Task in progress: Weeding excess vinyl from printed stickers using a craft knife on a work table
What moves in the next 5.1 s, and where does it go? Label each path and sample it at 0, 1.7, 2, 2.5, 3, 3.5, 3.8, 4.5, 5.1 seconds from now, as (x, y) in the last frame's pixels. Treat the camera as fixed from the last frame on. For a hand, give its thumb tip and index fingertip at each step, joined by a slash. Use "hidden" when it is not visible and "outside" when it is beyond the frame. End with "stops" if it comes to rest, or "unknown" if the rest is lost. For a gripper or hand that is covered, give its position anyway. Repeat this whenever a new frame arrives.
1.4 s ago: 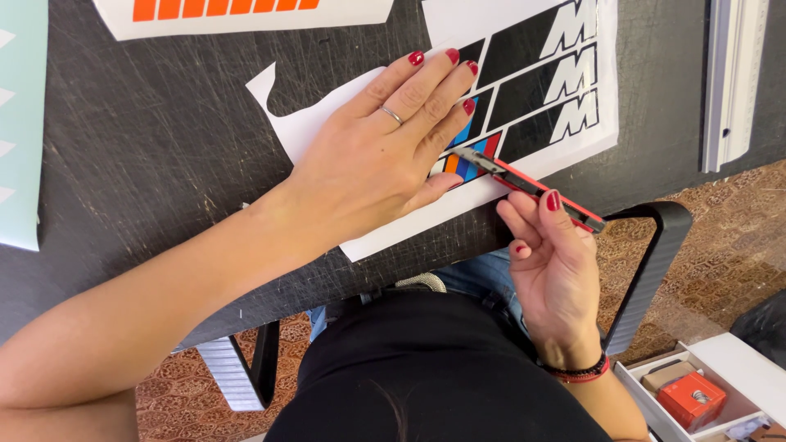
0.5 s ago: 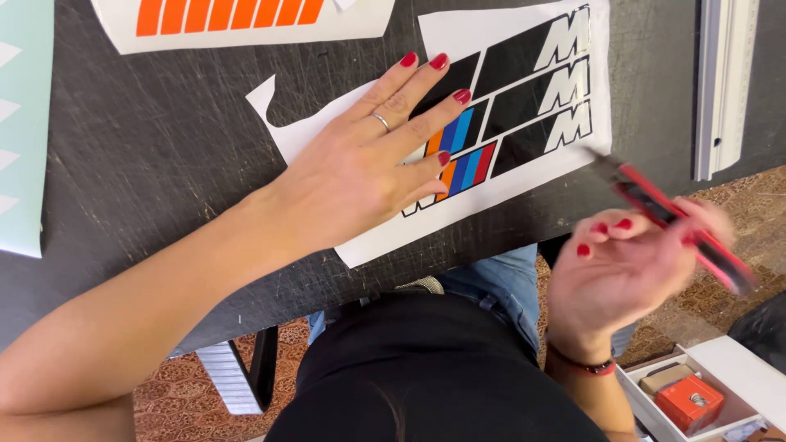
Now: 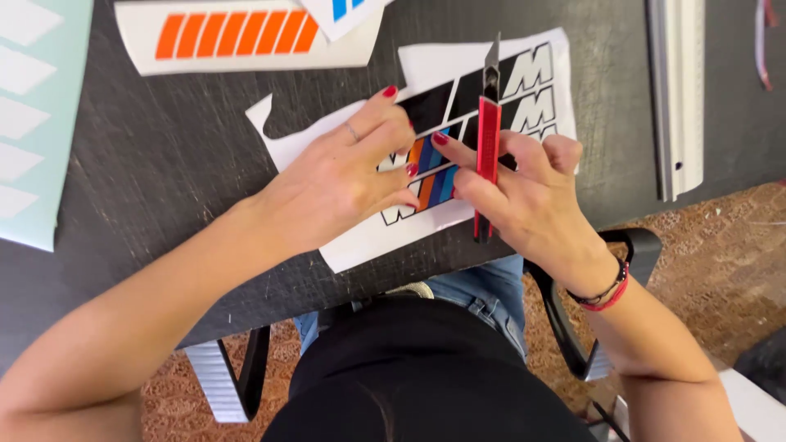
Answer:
red craft knife: (489, 138) outside outside outside outside outside outside outside outside
left hand: (427, 202)/(393, 183) outside outside outside outside outside outside outside outside
right hand: (493, 156)/(480, 191) outside outside outside outside outside outside outside outside

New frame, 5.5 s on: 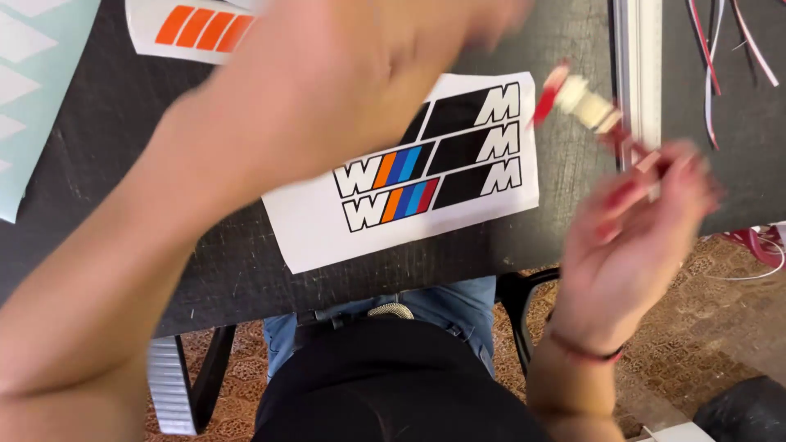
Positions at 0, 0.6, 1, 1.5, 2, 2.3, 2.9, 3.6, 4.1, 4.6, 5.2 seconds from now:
red craft knife: (626, 145) (501, 209) (498, 206) (499, 202) (500, 203) (500, 203) (500, 202) (499, 202) (499, 205) (523, 171) (527, 138)
small red vinyl stripe: (547, 98) (430, 162) (425, 159) (427, 156) (428, 156) (428, 156) (428, 157) (428, 156) (429, 148) (423, 144) (422, 152)
right hand: (694, 177)/(654, 158) (532, 226)/(506, 223) (528, 224)/(503, 221) (530, 221)/(503, 217) (531, 222)/(505, 218) (529, 221)/(504, 217) (528, 220)/(503, 215) (526, 219)/(503, 210) (527, 220)/(499, 210) (554, 192)/(527, 184) (535, 181)/(544, 167)

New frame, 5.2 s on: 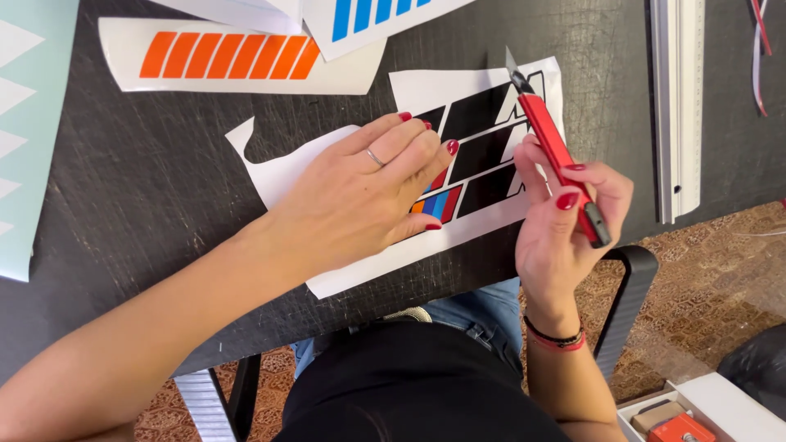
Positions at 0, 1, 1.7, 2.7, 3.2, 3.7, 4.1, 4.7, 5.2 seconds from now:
red craft knife: (555, 147) (483, 177) (498, 164) (667, 174) (607, 163) (608, 170) (599, 158) (664, 150) (556, 138)
curled strip with dark blue stripes: (252, 12) hidden hidden hidden hidden hidden outside outside outside
backing strip with orange stripes: (241, 56) (241, 56) (241, 56) (241, 56) (241, 56) (241, 56) (241, 56) (241, 56) (262, 67)
left hand: (440, 226)/(447, 150) (398, 231)/(430, 136) (395, 232)/(420, 138) (314, 158)/(325, 146) unknown
right hand: (568, 196)/(575, 176) (458, 230)/(472, 241) (483, 199)/(464, 209) (630, 213)/(594, 167) (564, 218)/(544, 171) (574, 225)/(569, 180) (574, 224)/(541, 172) (656, 197)/(660, 149) (581, 163)/(546, 125)

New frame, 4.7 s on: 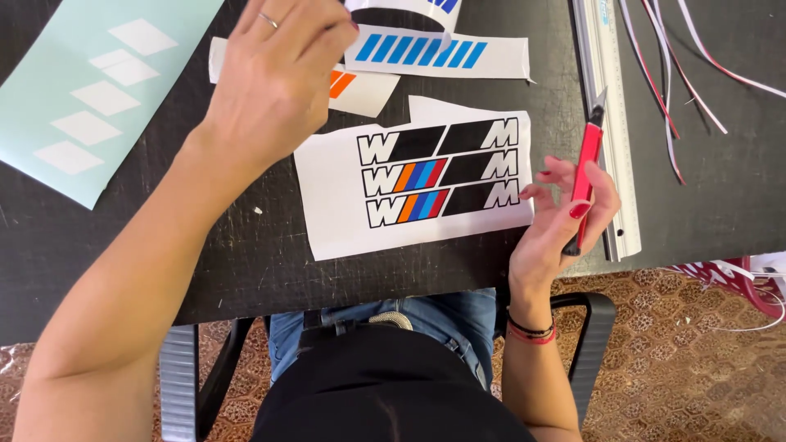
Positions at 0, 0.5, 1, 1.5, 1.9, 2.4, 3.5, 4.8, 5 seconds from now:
red craft knife: (587, 169) (511, 152) (441, 96) (458, 101) (453, 105) (445, 108) (442, 106) (445, 103) (439, 111)
curled strip with dark blue stripes: (408, 10) outside stops
backing strip with orange stripes: (329, 85) (312, 81) (313, 90) stops
left hand: (295, 35)/(341, 36) (355, 116)/(351, 100) (364, 131)/(358, 105) (358, 131)/(355, 101) (358, 131)/(355, 95) (358, 131)/(352, 93) (358, 131)/(353, 92) (332, 107)/(334, 93) (332, 105)/(327, 86)
right hand: (582, 201)/(587, 172) (526, 168)/(505, 145) (463, 89)/(439, 73) (474, 95)/(461, 113) (466, 94)/(447, 110) (454, 99)/(435, 110) (452, 101)/(433, 111) (461, 100)/(452, 114) (448, 104)/(443, 116)

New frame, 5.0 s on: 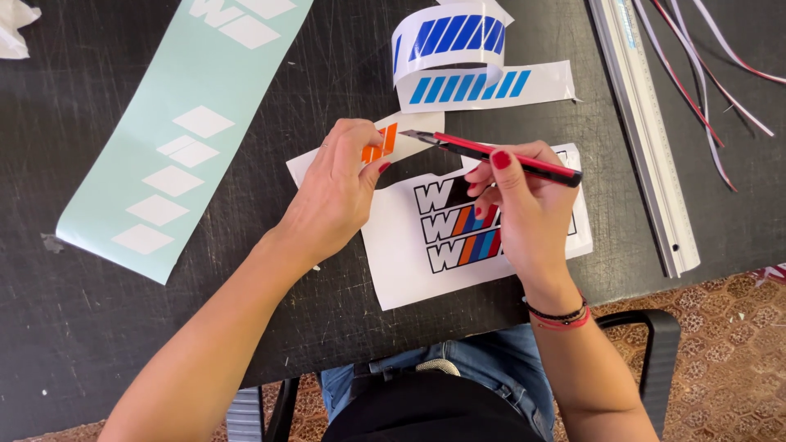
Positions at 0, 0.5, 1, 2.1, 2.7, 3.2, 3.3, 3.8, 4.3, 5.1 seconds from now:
red craft knife: (491, 155) (474, 173) (575, 162) (527, 241) (528, 234) stops
small orange vinyl stripe: (389, 139) (388, 141) (480, 134) (463, 197) stops
left hand: (385, 160)/(381, 144) (382, 161)/(380, 140) (385, 173)/(386, 158) (460, 239)/(446, 214) (463, 252)/(436, 214) stops
right hand: (502, 149)/(493, 158) (476, 170)/(469, 171) (601, 156)/(578, 171) (551, 256)/(532, 254) (553, 249)/(537, 249) (552, 244)/(536, 246) stops

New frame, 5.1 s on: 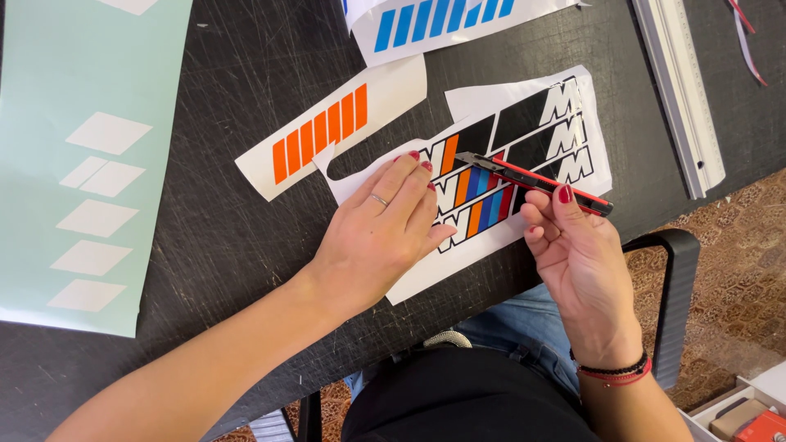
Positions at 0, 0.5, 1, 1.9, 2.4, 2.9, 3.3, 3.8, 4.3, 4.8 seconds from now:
red craft knife: (534, 182) (535, 182) (534, 181) (534, 180) (536, 171) (585, 212) (484, 158) (514, 143) (651, 148) (717, 163)
white sheet with three WM logos: (469, 179) (469, 179) (469, 179) (469, 179) (469, 179) (468, 191) stops
curled strip with dark blue stripes: outside outside outside outside outside outside outside outside outside (504, 38)
left hand: (464, 225)/(428, 191) (463, 226)/(427, 191) (464, 227)/(427, 190) (457, 222)/(444, 162) (455, 219)/(444, 166) (447, 225)/(435, 184) (441, 232)/(429, 196) (443, 231)/(431, 193) (396, 20)/outside (482, 73)/outside
right hand: (562, 189)/(539, 193) (561, 190)/(541, 193) (562, 189)/(540, 192) (561, 189)/(540, 192) (567, 186)/(540, 184) (532, 243)/(531, 250) (466, 201)/(479, 213) (480, 201)/(499, 201) (608, 197)/(654, 126) (707, 200)/(667, 154)

